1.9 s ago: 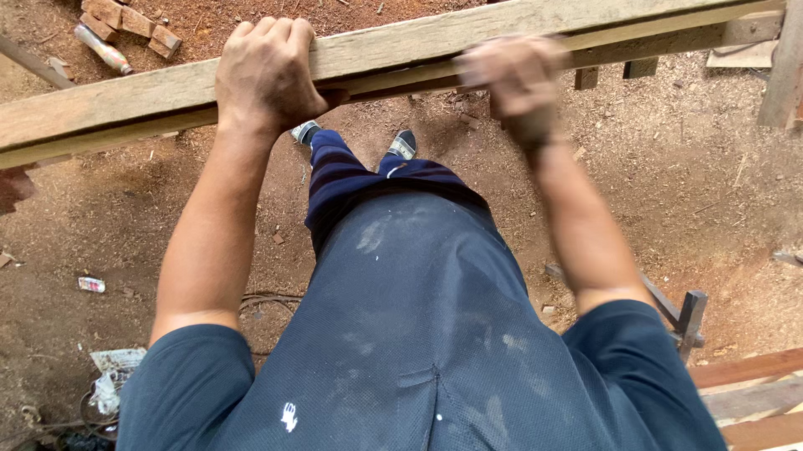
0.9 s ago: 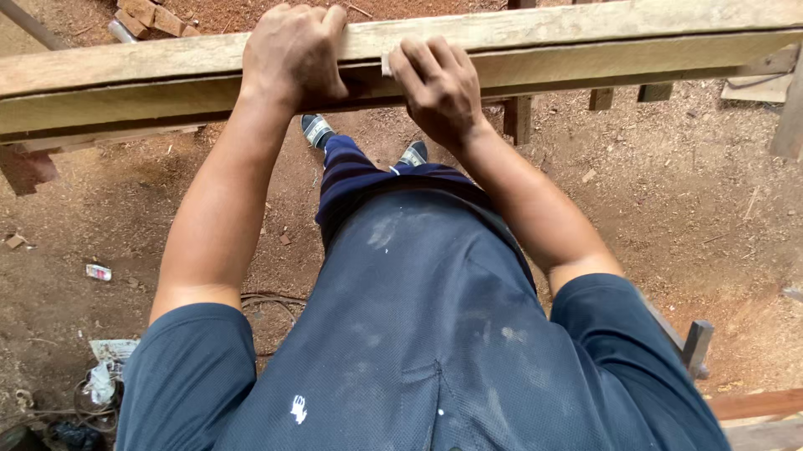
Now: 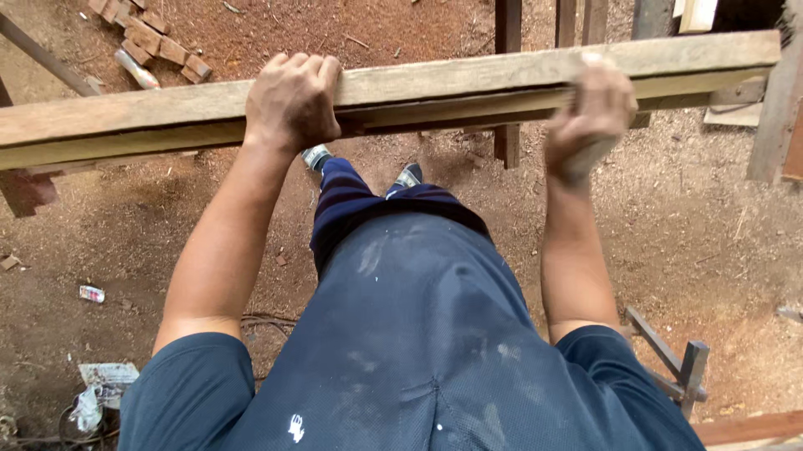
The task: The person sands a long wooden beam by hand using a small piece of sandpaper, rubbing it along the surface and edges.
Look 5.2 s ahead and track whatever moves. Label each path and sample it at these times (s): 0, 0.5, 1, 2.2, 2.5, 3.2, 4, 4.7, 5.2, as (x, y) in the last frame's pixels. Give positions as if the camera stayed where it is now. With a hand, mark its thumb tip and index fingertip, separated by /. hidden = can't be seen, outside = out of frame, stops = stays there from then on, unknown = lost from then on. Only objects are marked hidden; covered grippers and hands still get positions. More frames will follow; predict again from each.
long pale wooden beam: (383, 96) (423, 74) (431, 75) (430, 109) (426, 99) (450, 87) (441, 61) (479, 58) (484, 49)
small folded piece of sandpaper: (580, 90) hidden hidden (706, 98) (399, 97) (328, 104) (519, 45) (564, 41) (602, 11)
left hand: (319, 90)/(325, 77) (324, 77)/(329, 73) (327, 80)/(334, 72) (282, 102)/(289, 95) (289, 100)/(292, 95) (248, 103)/(246, 123) (250, 107)/(246, 102) (273, 128)/(261, 85) (310, 134)/(268, 102)
right hand: (580, 65)/(574, 61) (606, 25)/(595, 14) (608, 30)/(587, 31) (649, 77)/(730, 54) (341, 159)/(362, 83) (274, 203)/(281, 111) (454, 72)/(501, 1) (489, 71)/(526, 19) (549, 52)/outside

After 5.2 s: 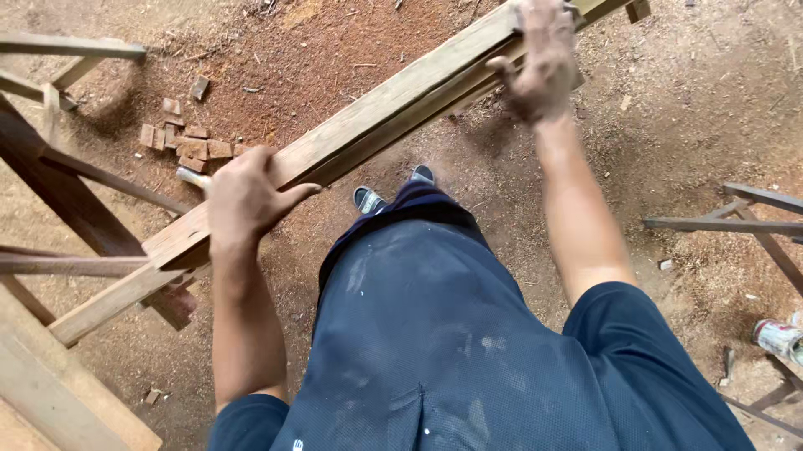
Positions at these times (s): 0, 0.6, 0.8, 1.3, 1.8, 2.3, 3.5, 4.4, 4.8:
long pale wooden beam: (445, 75) (445, 74) (449, 66) (443, 74) (447, 69) (443, 70) (436, 75) (426, 82) (421, 88)
small folded piece of sandpaper: (540, 18) (546, 30) (585, 24) (543, 50) (559, 37) (570, 25) outside (410, 119) (515, 73)
left hand: (312, 193)/(268, 177) (337, 155)/(293, 141) (334, 142)/(296, 137) (298, 135)/(300, 130) (297, 141)/(305, 128) (299, 140)/(304, 138) (321, 136)/(306, 144) (322, 136)/(305, 134) (316, 134)/(305, 141)
right hand: (502, 66)/outside (543, 41)/(531, 30) (585, 23)/(587, 19) (524, 57)/(528, 51) (562, 35)/(563, 25) (559, 29)/(557, 23) outside (424, 103)/(422, 105) (499, 75)/(502, 69)

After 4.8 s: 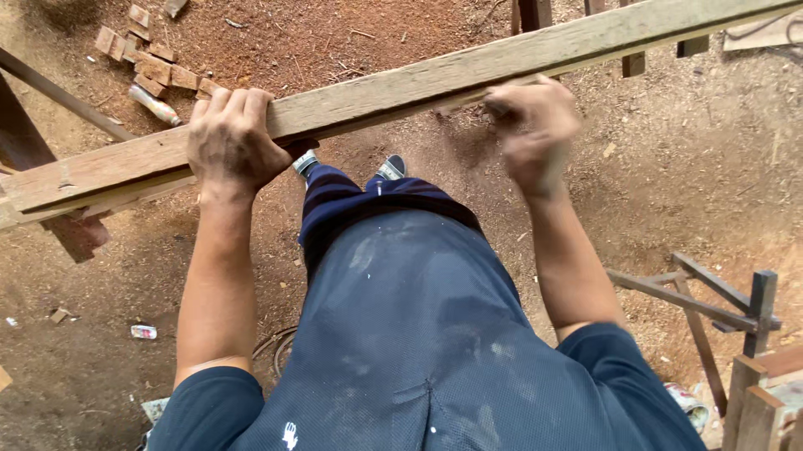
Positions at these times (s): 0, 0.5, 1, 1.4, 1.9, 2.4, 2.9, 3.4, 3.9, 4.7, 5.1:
long pale wooden beam: (401, 90) (400, 105) (385, 111) (401, 94) (433, 107) (444, 96) (435, 94) (423, 99) (417, 110) (418, 98) (410, 99)
small folded piece of sandpaper: (499, 100) (499, 106) (482, 115) (445, 110) (393, 143) (349, 147) (396, 129) (505, 101) (510, 107) (478, 107) (529, 89)
left hand: (274, 111)/(260, 117) (273, 120)/(268, 118) (311, 132)/(283, 121) (292, 115)/(272, 111) (282, 134)/(283, 130) (313, 130)/(283, 125) (312, 134)/(276, 125) (318, 128)/(273, 127) (335, 140)/(284, 121) (304, 125)/(279, 117) (331, 134)/(274, 120)
right hand: (483, 97)/(488, 92) (506, 97)/(504, 98) (474, 114)/(475, 112) (444, 109)/(442, 105) (409, 142)/(397, 141) (366, 151)/(365, 147) (408, 125)/(410, 132) (504, 94)/(507, 100) (521, 98)/(514, 101) (480, 98)/(487, 99) (527, 82)/(526, 83)

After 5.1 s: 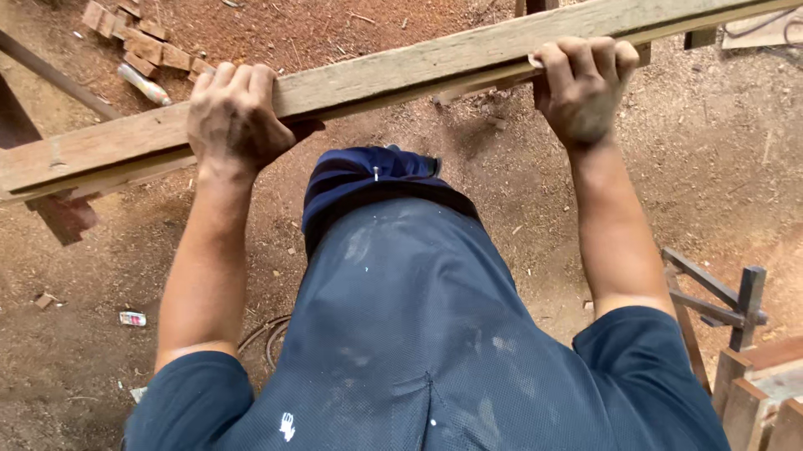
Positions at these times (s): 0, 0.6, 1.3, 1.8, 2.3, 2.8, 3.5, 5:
long pale wooden beam: (408, 73) (410, 67) (412, 72) (406, 74) (389, 85) (391, 102) (419, 120) (345, 81)
small folded piece of sandpaper: (537, 61) (516, 62) (392, 104) (393, 101) (484, 90) (364, 133) (443, 133) (350, 98)
left hand: (323, 111)/(262, 95) (303, 93)/(261, 94) (290, 93)/(264, 94) (267, 87)/(270, 91) (287, 97)/(272, 98) (301, 139)/(298, 94) (128, 161)/(128, 176) (108, 134)/(104, 135)
right hand: (534, 54)/(534, 55) (511, 58)/(514, 58) (416, 90)/(420, 90) (425, 89)/(430, 85) (478, 83)/(479, 79) (373, 132)/(375, 130) (446, 132)/(447, 133) (339, 88)/(349, 90)

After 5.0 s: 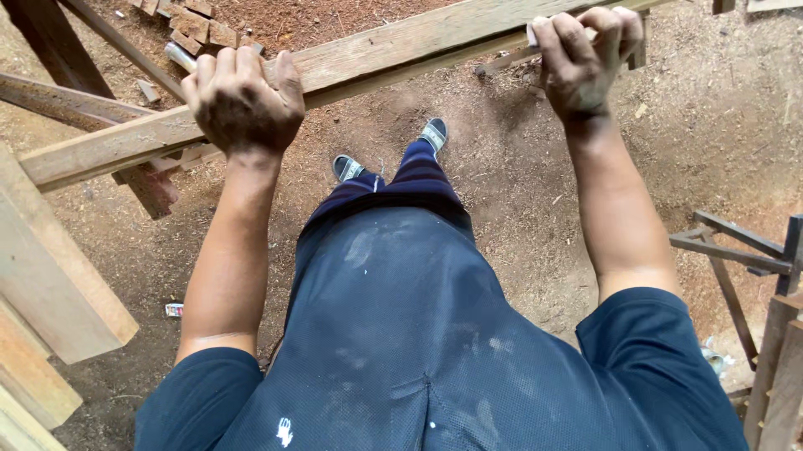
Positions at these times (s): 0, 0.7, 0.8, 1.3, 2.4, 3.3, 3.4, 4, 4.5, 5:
long pale wooden beam: (540, 15) (520, 23) (520, 22) (512, 24) (525, 32) (549, 19) (536, 20) (555, 38) (565, 57) (545, 67)
small folded piece of sandpaper: (536, 35) (488, 59) (426, 72) (450, 67) (382, 55) outside (441, 36) (579, 25) (625, 13) (622, 21)
left hand: (277, 55)/(258, 60) (277, 55)/(264, 71) (274, 54)/(262, 70) (276, 55)/(266, 70) (262, 57)/(256, 65) (306, 74)/(265, 86) (313, 87)/(263, 89) (357, 137)/(311, 81) (457, 114)/(407, 98) (467, 97)/(421, 84)
right hand: (527, 24)/(538, 26) (462, 57)/(470, 58) (420, 65)/(427, 71) (437, 61)/(443, 71) (410, 56)/(394, 41) (466, 43)/(478, 1) (405, 93)/(407, 46) (524, 71)/(546, 14) (596, 51)/(622, 5) (615, 20)/(618, 14)

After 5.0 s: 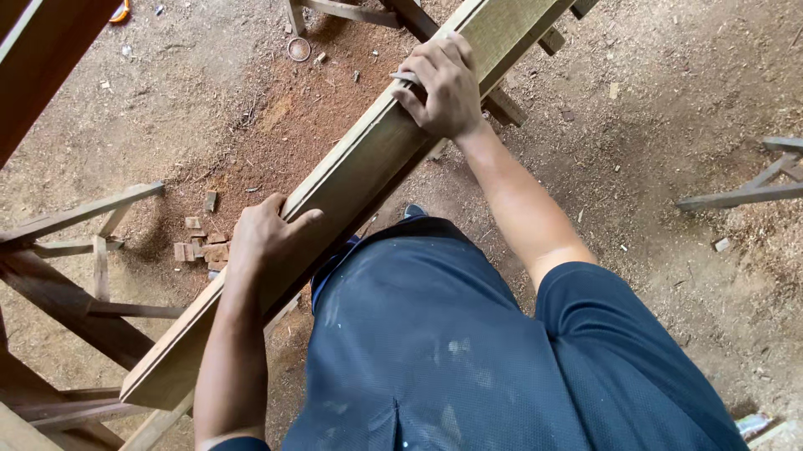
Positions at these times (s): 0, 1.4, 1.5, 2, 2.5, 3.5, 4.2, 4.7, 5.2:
long pale wooden beam: (370, 150) (361, 163) (357, 166) (343, 172) (359, 171) (279, 219) (292, 214) (287, 222) (291, 221)
small folded piece of sandpaper: (408, 80) (478, 27) (442, 55) (462, 37) (476, 62) (411, 95) (501, 14) (416, 104) (444, 102)
left hand: (319, 212)/(285, 215) (339, 242)/(276, 190) (339, 240)/(277, 188) (339, 233)/(277, 179) (331, 246)/(271, 189) (395, 181)/(347, 112) (394, 182)/(353, 112) (395, 185)/(353, 115) (404, 188)/(365, 117)
right hand: (393, 90)/(408, 70) (436, 92)/(467, 23) (409, 126)/(429, 48) (425, 82)/(466, 25) (479, 81)/(473, 54) (416, 151)/(413, 81) (451, 96)/(489, 9) (434, 152)/(443, 75) (450, 171)/(454, 89)

